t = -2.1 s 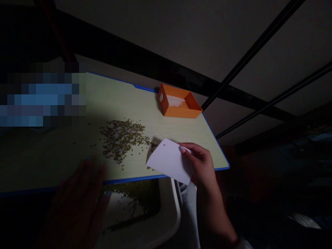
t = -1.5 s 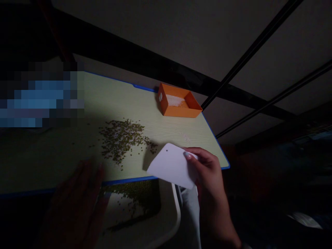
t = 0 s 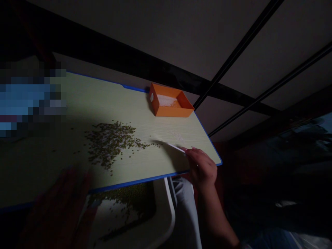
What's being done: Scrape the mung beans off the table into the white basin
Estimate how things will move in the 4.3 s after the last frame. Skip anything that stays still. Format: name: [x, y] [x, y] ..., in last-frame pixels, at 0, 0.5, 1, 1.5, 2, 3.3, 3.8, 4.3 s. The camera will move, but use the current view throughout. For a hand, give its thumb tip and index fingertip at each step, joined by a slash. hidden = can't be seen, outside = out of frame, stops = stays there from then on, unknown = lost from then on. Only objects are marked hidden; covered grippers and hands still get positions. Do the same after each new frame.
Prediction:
white plastic scraper: [174, 147] [179, 143] [174, 153] [171, 159] [173, 150] [158, 171] [162, 155] [150, 166]
right hand: [188, 157]/[182, 151] [190, 152]/[184, 148] [190, 163]/[183, 160] [190, 170]/[182, 166] [188, 162]/[181, 156] [181, 179]/[168, 175] [175, 150]/[169, 146] [165, 154]/[160, 150]

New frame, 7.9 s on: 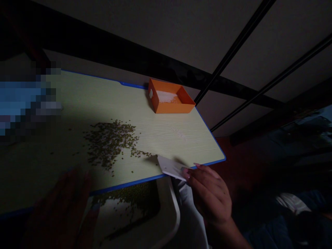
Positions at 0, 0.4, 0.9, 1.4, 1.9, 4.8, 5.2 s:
white plastic scraper: [172, 168] [171, 168] [169, 163] [171, 170] [170, 175] [179, 139] [154, 152]
right hand: [194, 183]/[182, 176] [194, 187]/[184, 180] [189, 179]/[179, 173] [193, 188]/[183, 181] [191, 188]/[182, 181] [191, 153]/[185, 145] [174, 165]/[162, 160]

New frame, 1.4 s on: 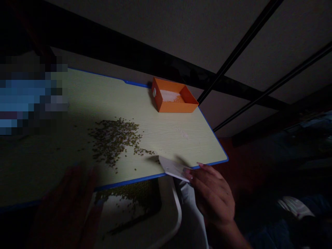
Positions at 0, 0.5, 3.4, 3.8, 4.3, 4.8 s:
white plastic scraper: [174, 169] [173, 173] [183, 138] [158, 150] [172, 162] [171, 167]
left hand: [101, 211]/[97, 181] [96, 210]/[96, 179] stops
right hand: [196, 188]/[186, 180] [194, 188]/[185, 180] [194, 152]/[188, 145] [177, 164]/[165, 158] [195, 177]/[185, 172] [195, 181]/[182, 177]

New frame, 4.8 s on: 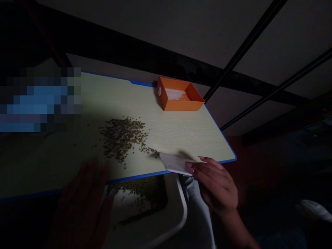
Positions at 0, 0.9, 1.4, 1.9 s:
white plastic scraper: [176, 163] [176, 168] [170, 173] [166, 175]
right hand: [201, 178]/[187, 174] [200, 180]/[188, 176] [195, 185]/[182, 184] [189, 193]/[176, 187]

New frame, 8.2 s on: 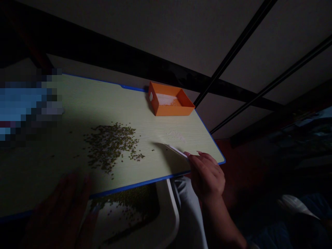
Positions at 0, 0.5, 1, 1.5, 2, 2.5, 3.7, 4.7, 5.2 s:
white plastic scraper: [178, 151] [169, 161] [166, 159] [167, 162] [164, 159] [165, 168] [173, 163] [164, 168] [163, 172]
right hand: [193, 165]/[185, 157] [187, 176]/[179, 166] [184, 175]/[176, 164] [187, 176]/[177, 168] [182, 170]/[171, 166] [184, 173]/[175, 170] [186, 154]/[184, 149] [178, 158]/[175, 154] [178, 161]/[175, 156]

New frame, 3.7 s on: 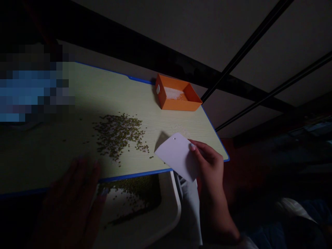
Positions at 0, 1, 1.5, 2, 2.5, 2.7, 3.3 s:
white plastic scraper: [177, 156] [169, 160] [167, 163] [155, 159] [144, 156] [143, 157] [139, 162]
pile of mung beans: [118, 133] [118, 133] [118, 133] [116, 135] [114, 137] stops
right hand: [191, 147]/[189, 143] [183, 151]/[180, 147] [183, 154]/[180, 149] [168, 148]/[164, 144] [159, 145]/[154, 142] [158, 146]/[153, 142] [157, 150]/[150, 148]

